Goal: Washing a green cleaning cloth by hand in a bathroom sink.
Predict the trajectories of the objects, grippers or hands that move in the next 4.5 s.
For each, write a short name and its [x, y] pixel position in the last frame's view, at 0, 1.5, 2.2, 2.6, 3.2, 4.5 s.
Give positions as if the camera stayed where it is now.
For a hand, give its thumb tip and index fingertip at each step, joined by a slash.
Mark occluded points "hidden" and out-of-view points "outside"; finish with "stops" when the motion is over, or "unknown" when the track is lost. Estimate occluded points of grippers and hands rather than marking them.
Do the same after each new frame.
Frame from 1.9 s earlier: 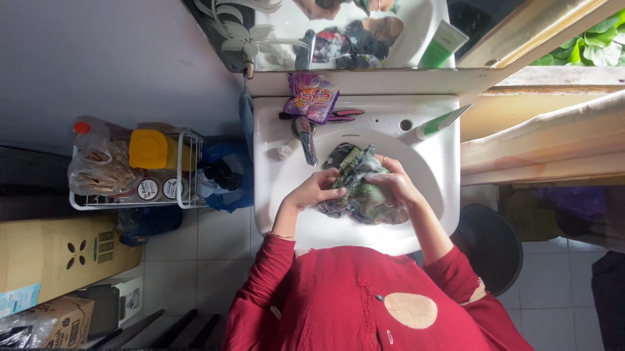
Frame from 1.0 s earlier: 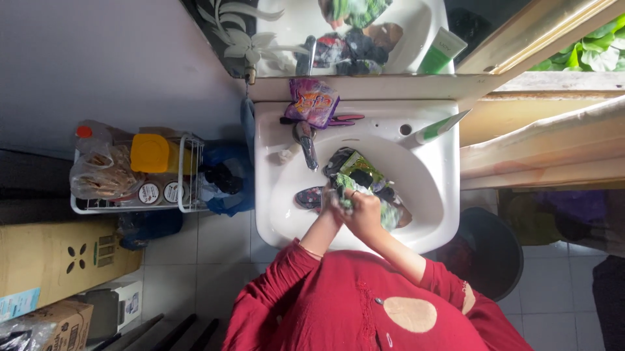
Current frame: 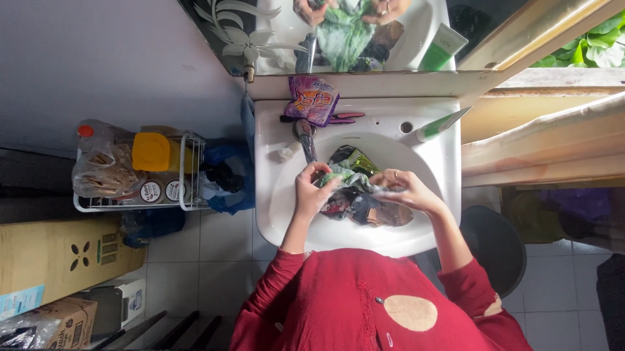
green cleaning cloth: [350, 181] [365, 182] [353, 177] [354, 180] [365, 176] [358, 201]
left hand: [339, 178]/[329, 172] [345, 165]/[348, 178] [344, 175]/[358, 176] [340, 173]/[357, 177] [343, 172]/[345, 165] [354, 176]/[368, 172]
right hand: [376, 194]/[375, 186] [391, 158]/[383, 167] [349, 165]/[357, 176] [347, 174]/[354, 185] [397, 173]/[395, 158] [362, 161]/[368, 176]

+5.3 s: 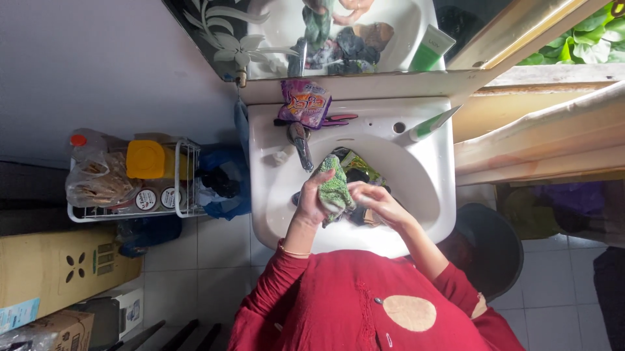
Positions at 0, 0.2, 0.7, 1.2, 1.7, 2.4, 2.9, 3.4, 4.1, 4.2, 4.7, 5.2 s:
green cleaning cloth: [334, 187] [334, 185] [356, 195] [368, 189] [358, 196] [355, 201] [356, 200] [348, 178] [360, 176] [367, 169] [365, 178] [355, 171]
left hand: [329, 170]/[337, 166] [327, 175]/[337, 166] [337, 169]/[356, 182] [354, 172]/[366, 175] [355, 177]/[364, 185] [348, 168]/[360, 168] [347, 175]/[360, 170] [340, 174]/[349, 181] [363, 176]/[368, 158] [359, 180]/[357, 157] [333, 171]/[353, 186] [330, 173]/[349, 167]
right hand: [355, 206]/[349, 198] [350, 200]/[346, 186] [376, 177]/[371, 176] [383, 171]/[383, 174] [368, 161]/[370, 173] [353, 163]/[356, 176] [361, 159]/[365, 173] [344, 181]/[350, 193] [354, 194]/[348, 181] [364, 182]/[359, 176] [396, 154]/[389, 152] [340, 173]/[347, 177]

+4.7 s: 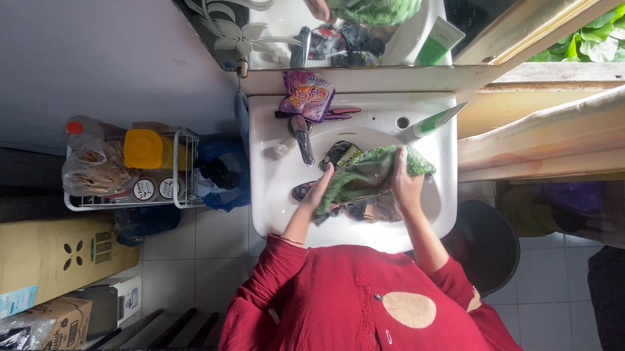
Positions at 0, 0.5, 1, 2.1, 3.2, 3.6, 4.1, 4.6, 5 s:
green cleaning cloth: [369, 175] [358, 168] [354, 180] [360, 170] [346, 199] [356, 183] [348, 194] [351, 181] [354, 184]
left hand: [337, 168]/[356, 183] [333, 169]/[352, 164] [341, 175]/[359, 174] [343, 173]/[339, 161] [351, 188]/[355, 183] [332, 205]/[338, 199] [347, 170]/[360, 177] stops
right hand: [401, 152]/[394, 150] [343, 170]/[351, 174] [338, 197]/[344, 193] [374, 184]/[374, 169] [370, 199]/[372, 185] [389, 169]/[385, 170] [353, 166]/[363, 174] [349, 170]/[358, 182] [349, 176]/[359, 184]

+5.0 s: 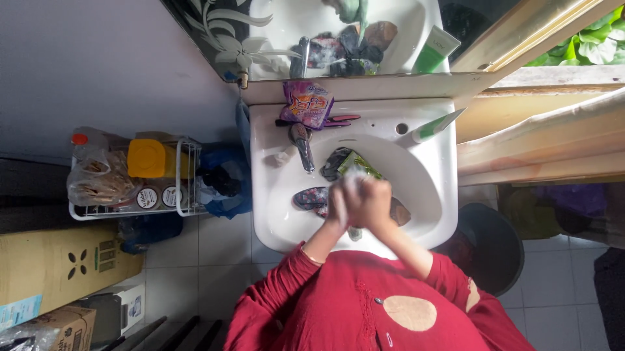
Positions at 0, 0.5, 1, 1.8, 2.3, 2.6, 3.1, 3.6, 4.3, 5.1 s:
green cleaning cloth: [353, 190] [373, 181] [383, 194] [361, 190] [352, 185] [358, 200] [355, 188] [340, 189] [367, 195] [362, 178]
left hand: [345, 179]/[360, 178] [365, 199]/[363, 199] [379, 188]/[372, 172] [371, 181]/[372, 183] [347, 175]/[362, 174] [350, 173]/[363, 170] [348, 159]/[363, 162] [334, 155]/[335, 144] [340, 190]/[341, 175] [351, 185]/[347, 169]
right hand: [347, 182]/[357, 190] [394, 159]/[388, 165] [383, 177]/[379, 168] [364, 160]/[370, 177] [347, 170]/[355, 176] [358, 152]/[362, 166] [368, 158]/[368, 166] [344, 208]/[336, 194] [381, 183]/[369, 183] [363, 178]/[365, 177]

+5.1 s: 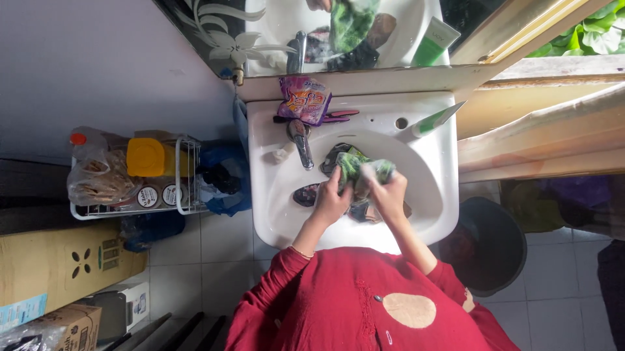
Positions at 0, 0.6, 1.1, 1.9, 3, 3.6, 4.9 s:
green cleaning cloth: [361, 174] [360, 186] [344, 201] [348, 203] [352, 201] [355, 195] [361, 181]
left hand: [351, 180]/[347, 164] [323, 168]/[344, 171] [333, 176]/[346, 175] [338, 179]/[352, 175] [340, 184]/[356, 182] [367, 197]/[378, 189] [348, 173]/[364, 173]
right hand: [362, 173]/[365, 172] [393, 165]/[388, 162] [336, 160]/[342, 168] [340, 162]/[345, 170] [354, 157]/[357, 155] [375, 216]/[361, 183] [355, 178]/[360, 176]

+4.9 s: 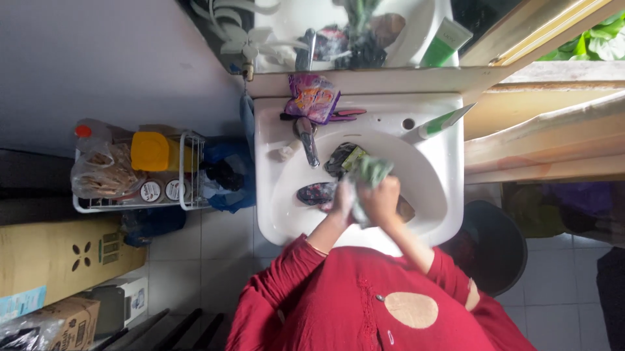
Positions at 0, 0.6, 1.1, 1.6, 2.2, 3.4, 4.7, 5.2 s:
green cleaning cloth: [365, 182] [341, 186] [324, 188] [330, 188] [322, 174] [328, 180] [318, 174] [316, 174]
left hand: [352, 174]/[368, 174] [322, 163]/[343, 173] [317, 175]/[315, 176] [316, 173]/[320, 175] [317, 168]/[313, 157] [330, 166]/[323, 165] [325, 188]/[320, 180] [320, 183]/[315, 175]
right hand: [360, 179]/[365, 177] [329, 193]/[329, 191] [336, 156]/[339, 147] [327, 147]/[319, 143] [322, 169]/[320, 168] [319, 190]/[322, 182] [323, 171]/[321, 158] [320, 178]/[323, 163]

